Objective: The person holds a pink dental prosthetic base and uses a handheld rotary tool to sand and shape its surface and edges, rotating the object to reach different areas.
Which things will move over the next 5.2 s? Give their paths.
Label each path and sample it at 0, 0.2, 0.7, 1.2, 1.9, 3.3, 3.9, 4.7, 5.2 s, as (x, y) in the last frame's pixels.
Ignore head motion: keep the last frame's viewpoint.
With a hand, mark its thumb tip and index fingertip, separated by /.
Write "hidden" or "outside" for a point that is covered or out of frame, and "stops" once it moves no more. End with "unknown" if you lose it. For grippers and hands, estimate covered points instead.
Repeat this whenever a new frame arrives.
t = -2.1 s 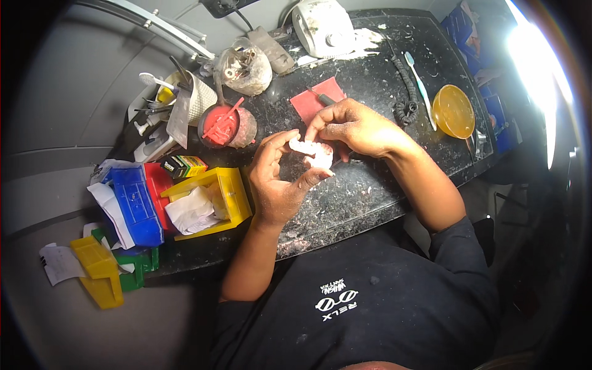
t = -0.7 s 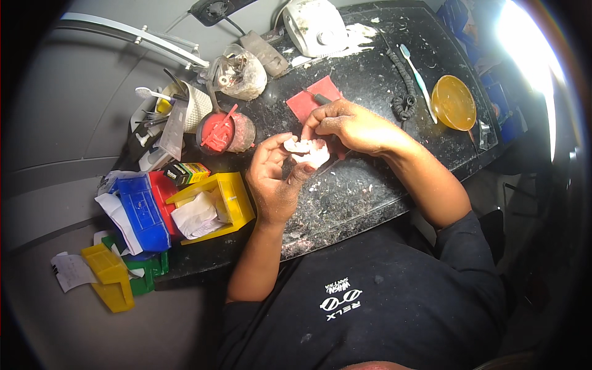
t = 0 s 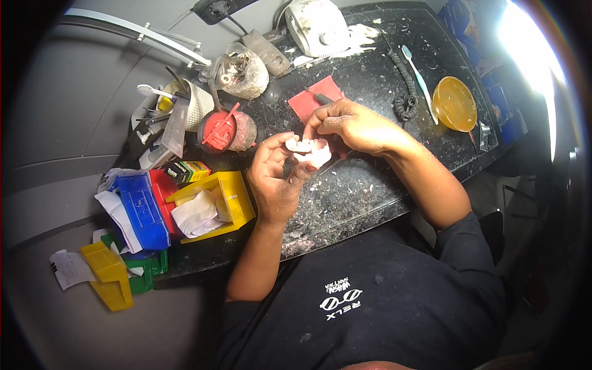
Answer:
small white artificial tooth: (306, 142) (306, 143) hidden hidden (292, 141) (283, 141) stops
black corded rotary tool: (325, 100) (325, 100) (325, 100) (325, 100) (325, 100) (312, 134) (307, 151) stops
left hand: (314, 165)/(291, 133) (315, 164)/(291, 134) (330, 169)/(297, 134) (299, 149)/(286, 130) (292, 149)/(289, 137) (280, 144)/(280, 136) (283, 150)/(279, 140) stops
right hand: (320, 130)/(312, 143) (320, 131)/(312, 143) (310, 136)/(312, 139) (306, 141)/(306, 128) (305, 143)/(305, 137) (295, 140)/(311, 143) (281, 160)/(311, 159) stops

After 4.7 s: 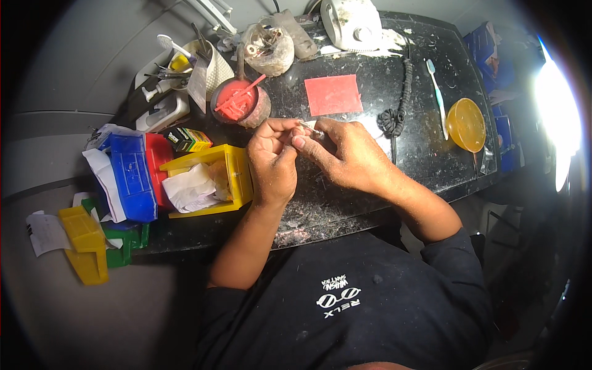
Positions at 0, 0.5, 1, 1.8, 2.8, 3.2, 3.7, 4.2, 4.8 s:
black corded rotary tool: (327, 142) (326, 142) (332, 141) (331, 142) (330, 142) (329, 144) (366, 135) (334, 121) (332, 139)
right hand: (299, 143)/(326, 150) (298, 142)/(325, 151) (300, 145)/(327, 148) (301, 144)/(326, 150) (300, 142)/(324, 150) (300, 143)/(326, 151) (344, 98)/(333, 114) (318, 122)/(319, 139) (305, 146)/(318, 144)

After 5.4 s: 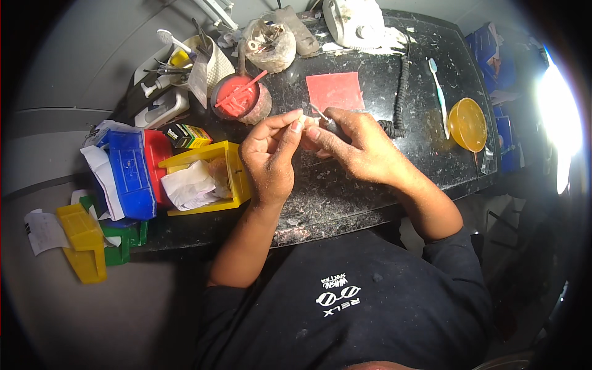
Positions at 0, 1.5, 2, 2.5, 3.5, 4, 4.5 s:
black corded rotary tool: (337, 130) (328, 142) stops
right hand: (311, 133)/(320, 137) (302, 145)/(320, 147) stops

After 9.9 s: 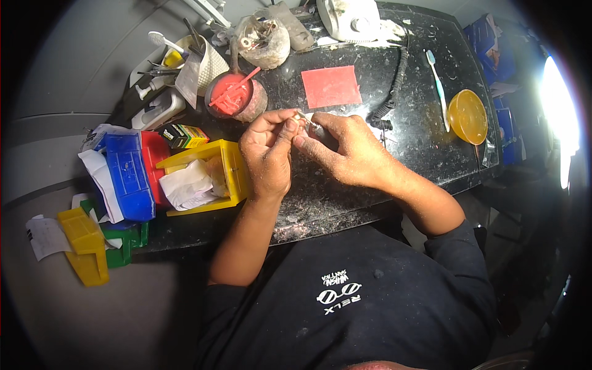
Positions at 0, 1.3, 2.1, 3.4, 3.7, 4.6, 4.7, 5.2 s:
small white artificial tooth: (297, 117) (297, 115) (296, 115) (304, 115) (306, 116) (333, 88) (329, 96) (324, 108)
black corded rotary tool: (327, 137) (324, 138) (323, 138) (359, 85) (354, 86) (355, 91) stops
left hand: (292, 120)/(294, 111) (292, 121)/(293, 113) (291, 121)/(292, 113) (302, 122)/(301, 109) (304, 123)/(304, 110) (327, 152)/(311, 110) (331, 152)/(311, 108) (337, 148)/(315, 99)
right hand: (302, 143)/(319, 144) (300, 141)/(317, 144) (300, 139)/(317, 144) (352, 87)/(356, 79) (351, 88)/(352, 80) (337, 94)/(334, 85) (333, 101)/(330, 91) (327, 113)/(326, 104)

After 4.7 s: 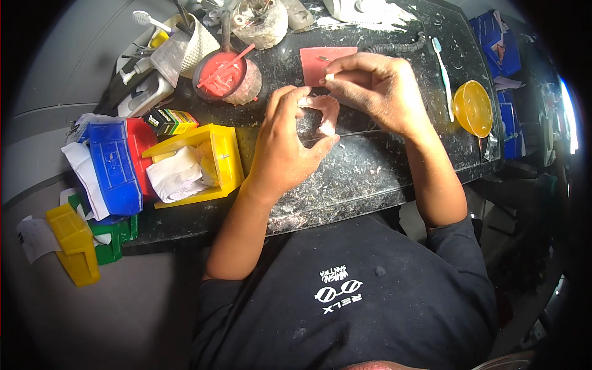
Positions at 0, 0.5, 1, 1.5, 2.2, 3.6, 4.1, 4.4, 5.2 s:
pink denture base on plaster model: (327, 111) (332, 119) (332, 119) (331, 115) (335, 118) (322, 125) stops
small white artificial tooth: (329, 78) (324, 91) (326, 92) hidden hidden hidden (305, 98) (305, 98) (293, 95)
black corded rotary tool: (359, 76) (359, 76) (359, 76) (359, 76) (359, 76) (359, 76) (359, 76) (355, 76) (330, 107)
left hand: (330, 138)/(309, 90) (337, 134)/(314, 81) (331, 134)/(318, 82) (336, 135)/(314, 85) (338, 139)/(318, 88) (304, 109)/(299, 92) (299, 107)/(301, 93) (300, 106)/(297, 93) (288, 101)/(286, 92)
right hand: (334, 83)/(331, 73) (327, 96)/(326, 86) (328, 98)/(327, 87) (331, 100)/(328, 103) (330, 97)/(330, 105) (312, 101)/(317, 95) (316, 103)/(316, 93) (336, 82)/(338, 68) (301, 105)/(309, 123)

